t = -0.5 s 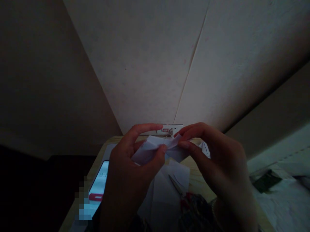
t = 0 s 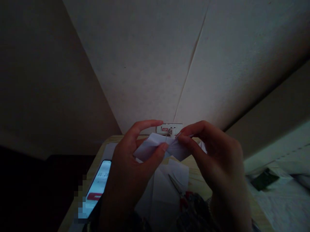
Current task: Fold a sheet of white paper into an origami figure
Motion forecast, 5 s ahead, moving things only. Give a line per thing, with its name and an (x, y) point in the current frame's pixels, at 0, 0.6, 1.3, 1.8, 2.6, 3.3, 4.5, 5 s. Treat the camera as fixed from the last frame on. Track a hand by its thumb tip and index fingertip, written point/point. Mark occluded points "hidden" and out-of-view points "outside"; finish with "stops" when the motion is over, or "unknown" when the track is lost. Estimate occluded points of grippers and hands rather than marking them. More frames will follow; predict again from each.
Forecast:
white origami paper figure: (165, 147) (166, 149) (168, 149) (167, 149) (167, 149) (169, 150) (171, 154) (170, 147)
left hand: (166, 142)/(162, 125) (170, 145)/(166, 128) (172, 145)/(164, 128) (173, 146)/(165, 130) (170, 147)/(170, 135) (171, 147)/(170, 143) (178, 149)/(178, 140) (170, 140)/(168, 137)
right hand: (177, 135)/(181, 142) (180, 137)/(185, 147) (180, 139)/(185, 145) (179, 138)/(185, 144) (174, 142)/(179, 150) (182, 139)/(188, 151) (183, 137)/(188, 152) (184, 143)/(188, 145)

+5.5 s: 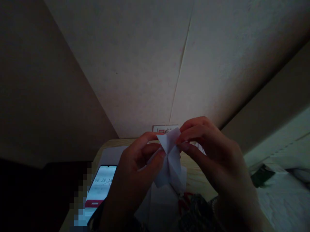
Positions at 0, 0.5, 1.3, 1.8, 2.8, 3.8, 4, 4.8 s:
white origami paper figure: (169, 154) (171, 157) (170, 157) (170, 160) stops
left hand: (170, 149)/(171, 140) (175, 159)/(171, 136) (180, 166)/(176, 140) (179, 160)/(174, 143) (179, 156)/(171, 142) (178, 160)/(169, 147) (178, 159)/(168, 145) (176, 160)/(169, 144)
right hand: (178, 141)/(180, 147) (179, 140)/(180, 146) (177, 142)/(174, 152) (176, 145)/(176, 152) (174, 148)/(176, 157) (173, 146)/(171, 155) (174, 145)/(172, 147) (171, 141)/(179, 147)

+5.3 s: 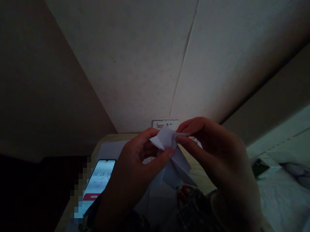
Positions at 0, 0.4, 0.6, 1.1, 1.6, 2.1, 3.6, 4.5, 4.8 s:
white origami paper figure: (173, 155) (170, 153) (170, 154) (171, 157) (170, 156) (167, 148) (165, 124) (163, 127) (169, 126)
left hand: (178, 150)/(169, 139) (175, 146)/(171, 140) (174, 147)/(174, 140) (176, 152)/(173, 143) (173, 152)/(163, 140) (167, 145)/(164, 148) (160, 143)/(154, 149) (158, 144)/(154, 151) (165, 143)/(165, 143)
right hand: (175, 139)/(184, 142) (173, 137)/(180, 132) (170, 138)/(176, 141) (176, 137)/(185, 149) (165, 146)/(174, 148) (176, 134)/(178, 147) (167, 140)/(172, 142) (164, 144)/(169, 147) (167, 141)/(173, 146)

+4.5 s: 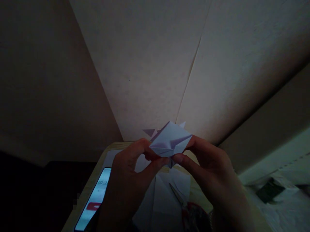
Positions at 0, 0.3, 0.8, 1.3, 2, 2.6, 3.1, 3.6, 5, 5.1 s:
white origami paper figure: (170, 140) (175, 140) (175, 139) (175, 142) (176, 140) (175, 133) (164, 132) (165, 131) (168, 134) (171, 138)
left hand: (165, 156)/(161, 162) (171, 155)/(171, 156) (172, 153)/(169, 155) (168, 153)/(167, 158) (171, 155)/(167, 161) (175, 158)/(170, 153) (169, 153)/(163, 154) (168, 151)/(162, 159) (166, 151)/(163, 161) (167, 153)/(164, 162)
right hand: (170, 157)/(176, 160) (173, 154)/(179, 159) (174, 154)/(177, 155) (172, 155)/(178, 157) (175, 152)/(183, 159) (174, 153)/(179, 160) (170, 157)/(173, 158) (169, 157)/(178, 165) (173, 150)/(179, 158) (173, 150)/(177, 156)

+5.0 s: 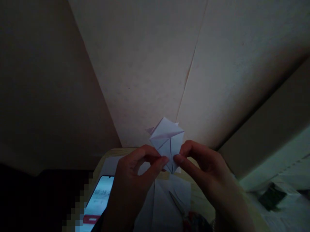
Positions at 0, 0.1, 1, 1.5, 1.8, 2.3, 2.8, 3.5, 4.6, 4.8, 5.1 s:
white origami paper figure: (167, 140) (170, 144) (170, 160) (165, 168) (171, 161) (172, 165) (170, 172) (170, 165) (175, 166) (174, 166) (168, 160)
left hand: (165, 157)/(162, 167) (166, 158)/(163, 168) (167, 155)/(162, 144) (169, 172)/(170, 159) (167, 160)/(164, 161) (170, 167)/(170, 156) (169, 171)/(168, 173) (168, 160)/(166, 162) (170, 162)/(163, 156) (171, 160)/(166, 158) (166, 154)/(160, 153)
right hand: (172, 155)/(178, 164) (172, 156)/(176, 162) (175, 161)/(177, 168) (175, 164)/(168, 165) (182, 153)/(181, 140) (184, 152)/(185, 142) (178, 155)/(177, 143) (173, 155)/(176, 158) (177, 152)/(182, 162) (178, 154)/(181, 157) (178, 163)/(179, 147)

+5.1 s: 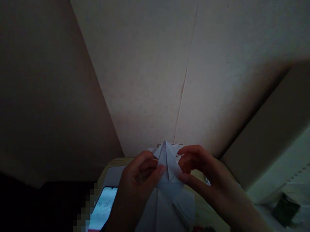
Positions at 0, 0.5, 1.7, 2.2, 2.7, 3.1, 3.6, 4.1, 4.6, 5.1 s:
white origami paper figure: (168, 169) (164, 165) (159, 165) (166, 163) (172, 155) (172, 158) (174, 158) (167, 175) (165, 182) (175, 187)
left hand: (166, 163)/(160, 162) (165, 164)/(157, 159) (162, 158)/(152, 155) (170, 162)/(159, 155) (171, 167)/(164, 157) (168, 168)/(165, 164) (170, 166)/(164, 158) (159, 159)/(157, 161) (162, 168)/(157, 174) (174, 175)/(173, 182)
right hand: (177, 171)/(178, 156) (174, 170)/(180, 170) (179, 176)/(181, 173) (176, 170)/(179, 174) (180, 164)/(184, 170) (174, 169)/(176, 174) (175, 168)/(177, 175) (173, 182)/(177, 189) (174, 181)/(173, 177) (175, 168)/(179, 175)

